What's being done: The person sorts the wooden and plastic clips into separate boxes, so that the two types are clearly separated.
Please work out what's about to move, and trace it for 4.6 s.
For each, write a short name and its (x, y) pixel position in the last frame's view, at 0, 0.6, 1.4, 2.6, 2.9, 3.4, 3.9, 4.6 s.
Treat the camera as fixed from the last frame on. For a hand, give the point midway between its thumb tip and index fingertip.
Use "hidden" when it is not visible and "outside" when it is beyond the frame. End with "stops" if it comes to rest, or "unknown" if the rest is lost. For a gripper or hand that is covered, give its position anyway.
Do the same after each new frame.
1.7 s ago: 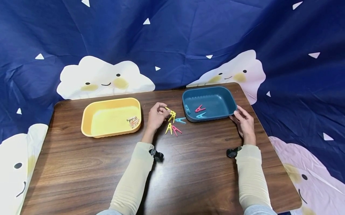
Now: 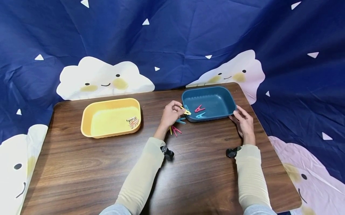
yellow plastic clip: (186, 111) (190, 111) (197, 117) stops
left hand: (187, 108) (189, 108) (187, 108) (176, 113) (177, 116) (176, 115) (175, 114) (173, 111)

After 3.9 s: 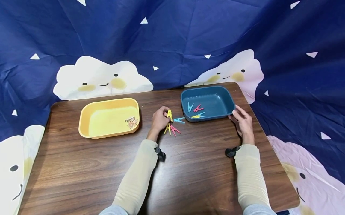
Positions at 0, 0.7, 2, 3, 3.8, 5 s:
yellow plastic clip: (170, 115) (168, 112) (172, 110) (182, 109) (187, 110) (190, 112)
left hand: (174, 114) (171, 111) (175, 110) (184, 110) (190, 110) (185, 111)

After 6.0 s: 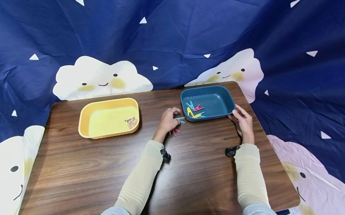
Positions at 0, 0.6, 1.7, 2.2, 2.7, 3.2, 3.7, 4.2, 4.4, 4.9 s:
light blue plastic clip: (180, 119) (179, 119) (176, 115) (176, 113) (176, 112) (180, 110) (184, 110) (186, 109) (187, 109) (189, 110)
left hand: (184, 117) (183, 118) (181, 115) (181, 113) (181, 112) (184, 110) (187, 111) (190, 111) stops

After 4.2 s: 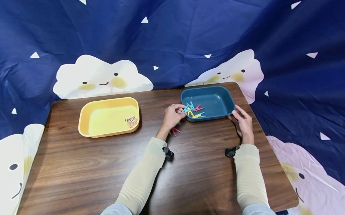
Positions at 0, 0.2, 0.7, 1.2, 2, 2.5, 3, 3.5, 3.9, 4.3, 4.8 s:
yellow plastic clip: (169, 131) (169, 131) (169, 131) (169, 131) (169, 131) (168, 126) (168, 126) (168, 125) (169, 123) (170, 122) (173, 119)
left hand: (190, 111) (191, 111) (193, 111) (190, 111) (177, 118) (174, 123) (175, 125) (174, 124) (174, 121) (175, 121) (177, 117)

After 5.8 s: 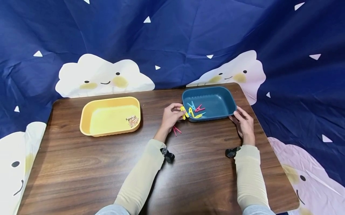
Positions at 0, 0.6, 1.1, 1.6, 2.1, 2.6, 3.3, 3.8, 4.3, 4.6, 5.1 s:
yellow plastic clip: (184, 112) (188, 110) (189, 111) (193, 111) (193, 109) stops
red plastic clip: (176, 130) (176, 130) (176, 130) (176, 130) (176, 130) (176, 130) (176, 130) (176, 128) (178, 128) (178, 124) (176, 121)
left hand: (189, 109) (192, 108) (193, 109) (193, 109) (191, 110) (185, 115) (179, 124) (179, 128) (180, 126) (180, 124) (179, 123)

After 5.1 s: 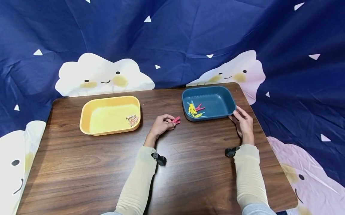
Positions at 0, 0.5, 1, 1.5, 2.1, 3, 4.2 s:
red plastic clip: (176, 121) (174, 117) (175, 113) (178, 110) (182, 110) (186, 109) (188, 108)
left hand: (179, 123) (177, 119) (179, 114) (181, 112) (185, 111) (189, 109) (192, 107)

